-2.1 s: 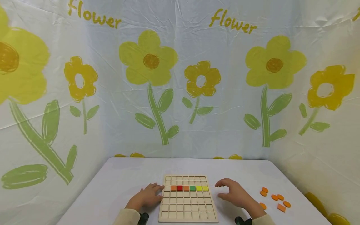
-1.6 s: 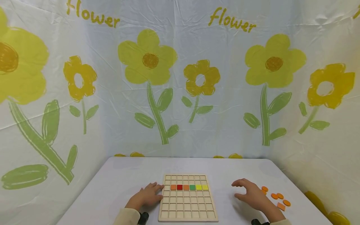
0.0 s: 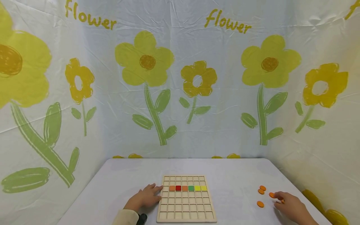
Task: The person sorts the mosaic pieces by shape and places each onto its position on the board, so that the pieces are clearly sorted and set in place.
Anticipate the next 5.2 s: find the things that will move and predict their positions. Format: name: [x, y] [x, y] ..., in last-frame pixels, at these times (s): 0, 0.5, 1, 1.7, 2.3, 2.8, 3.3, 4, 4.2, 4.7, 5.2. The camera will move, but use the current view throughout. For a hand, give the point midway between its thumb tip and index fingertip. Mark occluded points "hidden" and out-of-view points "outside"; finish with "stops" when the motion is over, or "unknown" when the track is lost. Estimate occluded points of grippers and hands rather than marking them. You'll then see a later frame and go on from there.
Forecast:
orange square tile: hidden [278, 205] [278, 204] [266, 196] [248, 190] [234, 188] [220, 186] [202, 184] [198, 184] [187, 184] [178, 185]
right hand: [275, 204] [278, 209] [277, 209] [264, 199] [247, 193] [233, 190] [219, 188] [200, 187] [195, 187] [184, 188] [176, 187]

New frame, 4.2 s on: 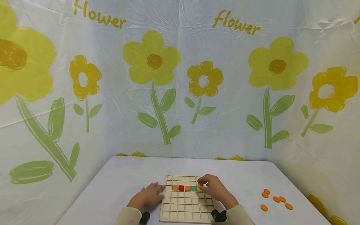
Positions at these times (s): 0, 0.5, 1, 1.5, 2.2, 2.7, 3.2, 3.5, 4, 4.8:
orange square tile: [201, 184] [190, 184] [181, 184] [174, 184] [168, 187] stops
right hand: [198, 187] [187, 187] [179, 186] [171, 187] [167, 189] [167, 190] [169, 190] [170, 188] [180, 190] [201, 193]

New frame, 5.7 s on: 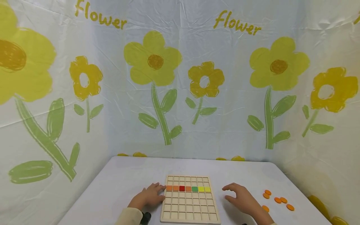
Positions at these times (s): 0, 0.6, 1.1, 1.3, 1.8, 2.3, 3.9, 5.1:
orange round disc: [265, 208] hidden hidden hidden hidden [265, 208] [248, 197] [224, 192]
right hand: [225, 196] [239, 198] [250, 201] [253, 202] [260, 206] [264, 211] [246, 200] [223, 195]

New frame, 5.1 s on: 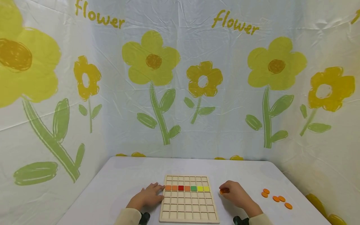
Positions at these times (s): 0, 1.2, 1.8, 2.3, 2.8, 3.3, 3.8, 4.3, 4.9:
orange round disc: [223, 191] [210, 192] [208, 193] stops
right hand: [222, 194] [209, 196] [206, 197] [207, 196] [207, 196] [217, 196] [230, 195] [247, 193] [262, 193]

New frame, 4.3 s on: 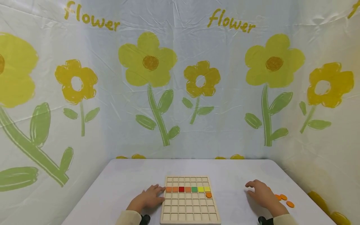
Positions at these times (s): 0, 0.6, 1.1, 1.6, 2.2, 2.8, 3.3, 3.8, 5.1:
orange round disc: hidden hidden [265, 192] [264, 192] [263, 192] [251, 187] [239, 185] [227, 186] [208, 190]
right hand: [248, 192] [263, 192] [267, 195] unknown

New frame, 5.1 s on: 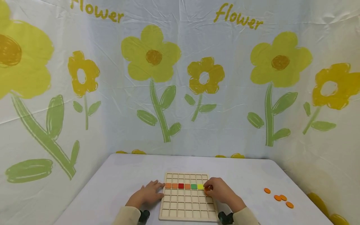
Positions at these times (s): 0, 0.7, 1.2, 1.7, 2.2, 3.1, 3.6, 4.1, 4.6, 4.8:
orange round disc: [208, 188] [204, 190] [202, 191] stops
right hand: [205, 192] [201, 194] [200, 195] [201, 195] [207, 194] [232, 193] [244, 190] [255, 190] [264, 192] [266, 193]

